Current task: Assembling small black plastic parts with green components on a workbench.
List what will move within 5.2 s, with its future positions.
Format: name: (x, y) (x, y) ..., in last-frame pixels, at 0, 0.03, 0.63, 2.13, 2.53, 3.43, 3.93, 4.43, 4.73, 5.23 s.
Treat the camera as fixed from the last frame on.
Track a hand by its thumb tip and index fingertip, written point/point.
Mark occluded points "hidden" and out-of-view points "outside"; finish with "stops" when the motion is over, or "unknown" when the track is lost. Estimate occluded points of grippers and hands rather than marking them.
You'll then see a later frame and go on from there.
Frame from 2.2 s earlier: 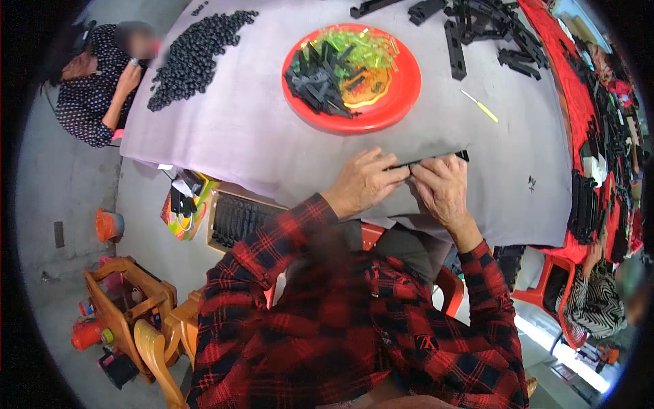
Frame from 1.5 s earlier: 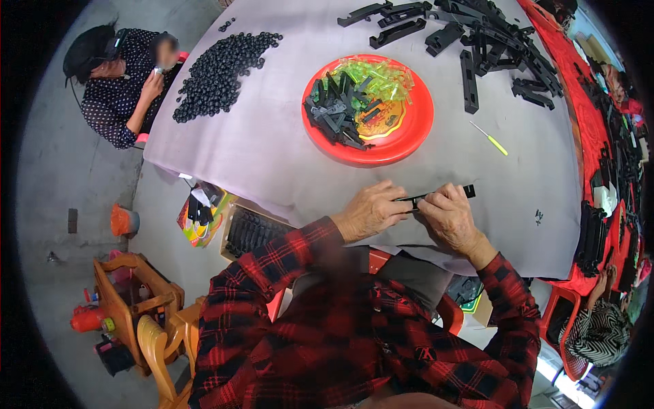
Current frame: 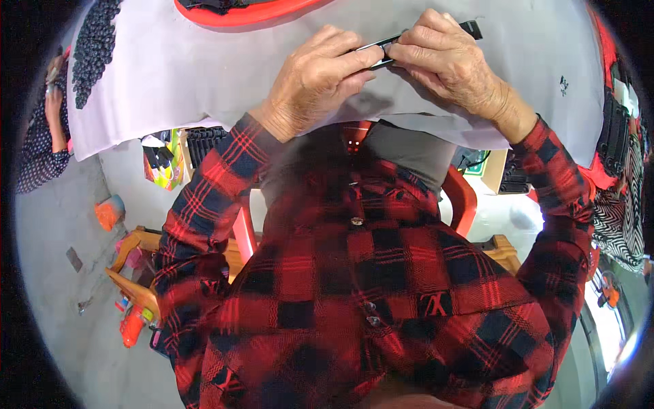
long black plastic level housing: (386, 52) (388, 52) (382, 48) (404, 40) (412, 38) (410, 39) (410, 38) (402, 36) stops
left hand: (365, 76)/(380, 56) (364, 76)/(380, 55) (367, 69)/(375, 46) (385, 62)/(407, 43) (385, 62)/(407, 45) (388, 64)/(410, 46) (386, 64)/(408, 44) (395, 35)/(393, 25) (400, 34)/(396, 20) (399, 36)/(398, 23)
right hand: (406, 64)/(391, 49) (406, 63)/(390, 48) (401, 60)/(389, 46) (416, 62)/(421, 38) (440, 24)/(444, 8) (423, 33)/(418, 33) (419, 30)/(421, 34) (414, 26)/(415, 28) (411, 26)/(413, 28) (408, 25)/(412, 28)

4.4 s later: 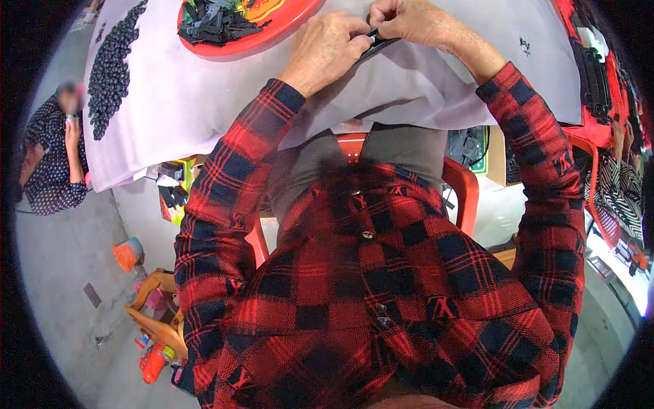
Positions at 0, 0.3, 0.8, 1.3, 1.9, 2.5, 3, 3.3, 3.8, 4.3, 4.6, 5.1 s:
long black plastic level housing: (372, 43) (372, 43) (373, 43) (373, 47) (374, 47) (375, 45) (375, 47) (375, 48) (363, 52) (355, 58) (355, 61) (358, 63)
left hand: (364, 42)/(362, 35) (368, 40)/(364, 31) (368, 43)/(366, 33) (367, 46)/(367, 37) (369, 48)/(366, 41) (370, 43)/(365, 34) (371, 42)/(367, 38) (370, 43)/(366, 38) (353, 40)/(348, 32) (351, 82)/(334, 49) (354, 78)/(341, 50) (357, 79)/(347, 57)
right hand: (380, 33)/(382, 35) (378, 34)/(380, 35) (375, 34)/(380, 35) (373, 38)/(386, 39) (381, 37)/(383, 36) (382, 36)/(386, 36) (379, 38)/(384, 37) (377, 39)/(385, 38) (391, 35)/(389, 35) (389, 64)/(380, 51) (378, 75)/(364, 57) (380, 69)/(366, 56)

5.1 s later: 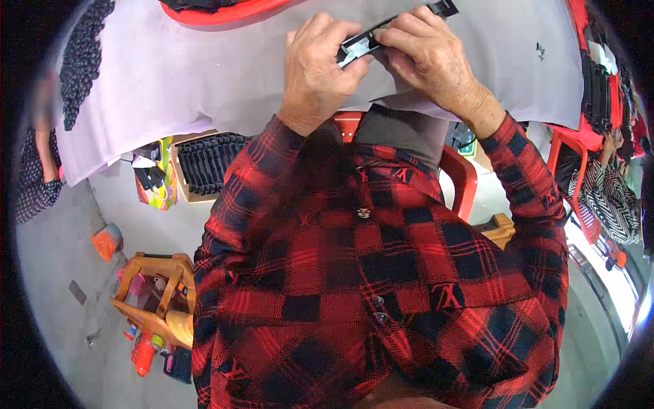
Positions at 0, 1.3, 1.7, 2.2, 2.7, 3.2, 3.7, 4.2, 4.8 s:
long black plastic level housing: (368, 42) (377, 36) (383, 32) (362, 40) (107, 80) (111, 81) (101, 91) stops
left hand: (366, 59)/(358, 34) (366, 57)/(357, 34) (368, 55)/(362, 31) (350, 69)/(335, 45) (138, 94)/(121, 100) (129, 98)/(110, 107) (140, 124)/(114, 134) (221, 80)/(205, 69) (293, 14)/(296, 4)
right hand: (393, 51)/(381, 36) (392, 49)/(403, 22) (398, 44)/(404, 22) (474, 25)/(471, 23) (450, 28)/(449, 27) (446, 23)/(448, 21) outside outside (426, 2)/(408, 44)

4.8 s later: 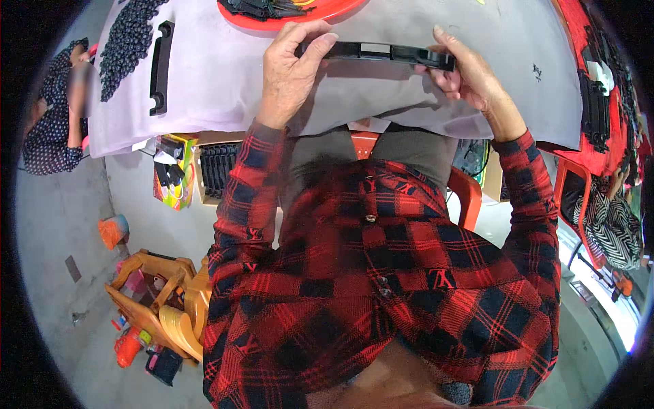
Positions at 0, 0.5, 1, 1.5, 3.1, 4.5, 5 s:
left hand: (328, 36)/(330, 28) (318, 44)/(313, 32) unknown
right hand: (434, 31)/(419, 70) (423, 53)/(433, 49) unknown

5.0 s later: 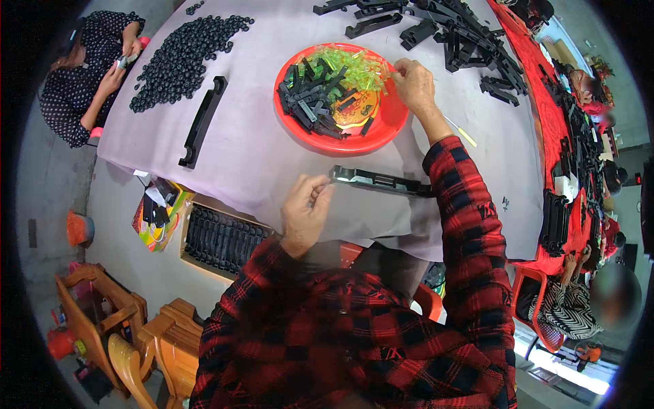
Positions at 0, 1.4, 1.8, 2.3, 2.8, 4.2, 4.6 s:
green translucent vial: hidden (429, 179) (412, 190) (393, 186) stops
left hand: (330, 189)/(326, 179) (364, 190)/(372, 169) (376, 199)/(382, 180) (376, 200)/(378, 178) (377, 201)/(380, 179) (381, 196)/(390, 191) (380, 197)/(389, 190)
right hand: (394, 72)/(395, 67) (436, 184)/(434, 179) (423, 197)/(422, 189) (409, 192)/(405, 185) (404, 188)/(409, 181) (406, 200)/(413, 177) (404, 202)/(408, 177)

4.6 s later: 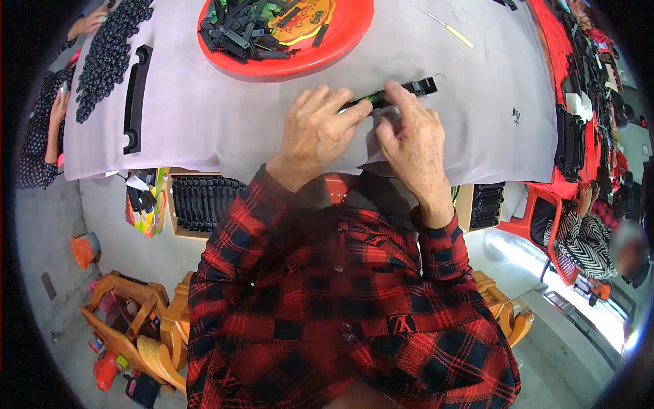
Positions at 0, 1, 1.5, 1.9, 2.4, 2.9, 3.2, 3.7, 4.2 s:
left hand: (358, 118)/(367, 108) (349, 127)/(346, 115) (348, 124)/(343, 114) (347, 127)/(343, 119) (345, 131)/(342, 125) (360, 133)/(366, 116) (365, 126)/(375, 117) (357, 131)/(375, 118) (360, 127)/(375, 113)
right hand: (390, 121)/(389, 89) (373, 125)/(365, 111) (413, 109)/(410, 94) (432, 113)/(431, 109) (420, 101)/(425, 92) (395, 108)/(393, 100) (392, 106)/(390, 99) stops

